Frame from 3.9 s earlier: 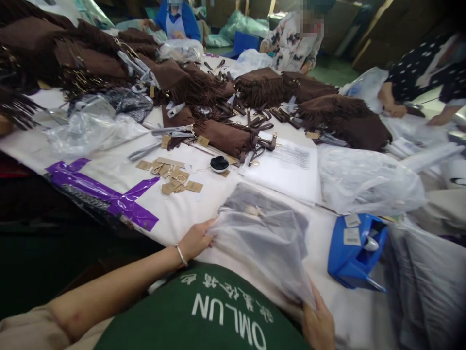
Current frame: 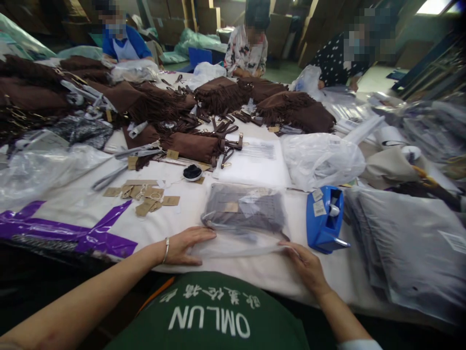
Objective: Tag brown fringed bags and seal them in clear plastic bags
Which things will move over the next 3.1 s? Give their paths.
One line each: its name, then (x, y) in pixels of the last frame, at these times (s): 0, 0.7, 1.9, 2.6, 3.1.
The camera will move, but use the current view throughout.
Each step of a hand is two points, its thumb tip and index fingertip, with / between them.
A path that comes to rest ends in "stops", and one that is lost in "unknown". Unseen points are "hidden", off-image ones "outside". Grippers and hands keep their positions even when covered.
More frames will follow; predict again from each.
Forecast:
brown fringed bag with tag: (243, 208) (243, 208) (245, 214) (237, 216) (231, 214)
piece of clear tape: hidden hidden (342, 244) (330, 245) (246, 204)
left hand: (200, 265)/(215, 238) (200, 214)/(199, 204) (228, 215)/(225, 215) stops
right hand: (289, 251)/(282, 244) (277, 237)/(273, 244) (349, 253)/(342, 250) (319, 247)/(337, 235) (252, 220)/(247, 198)

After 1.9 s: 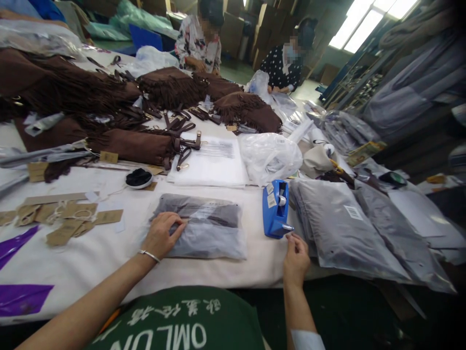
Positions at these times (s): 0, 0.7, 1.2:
brown fringed bag with tag: (198, 224) (189, 227) (183, 225)
piece of clear tape: (289, 231) (280, 235) (205, 208)
right hand: (293, 239)/(289, 237) (271, 239)/(284, 225) (212, 224)/(206, 202)

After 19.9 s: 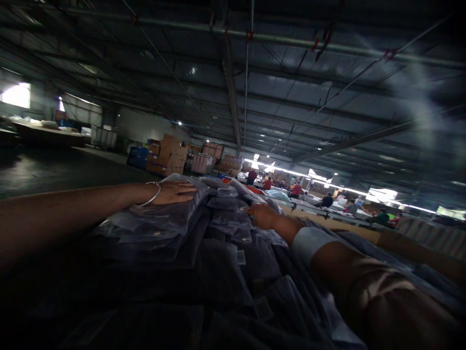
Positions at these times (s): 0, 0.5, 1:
right hand: (249, 220)/(246, 211) (262, 231)/(265, 213) (227, 226)/(223, 207)

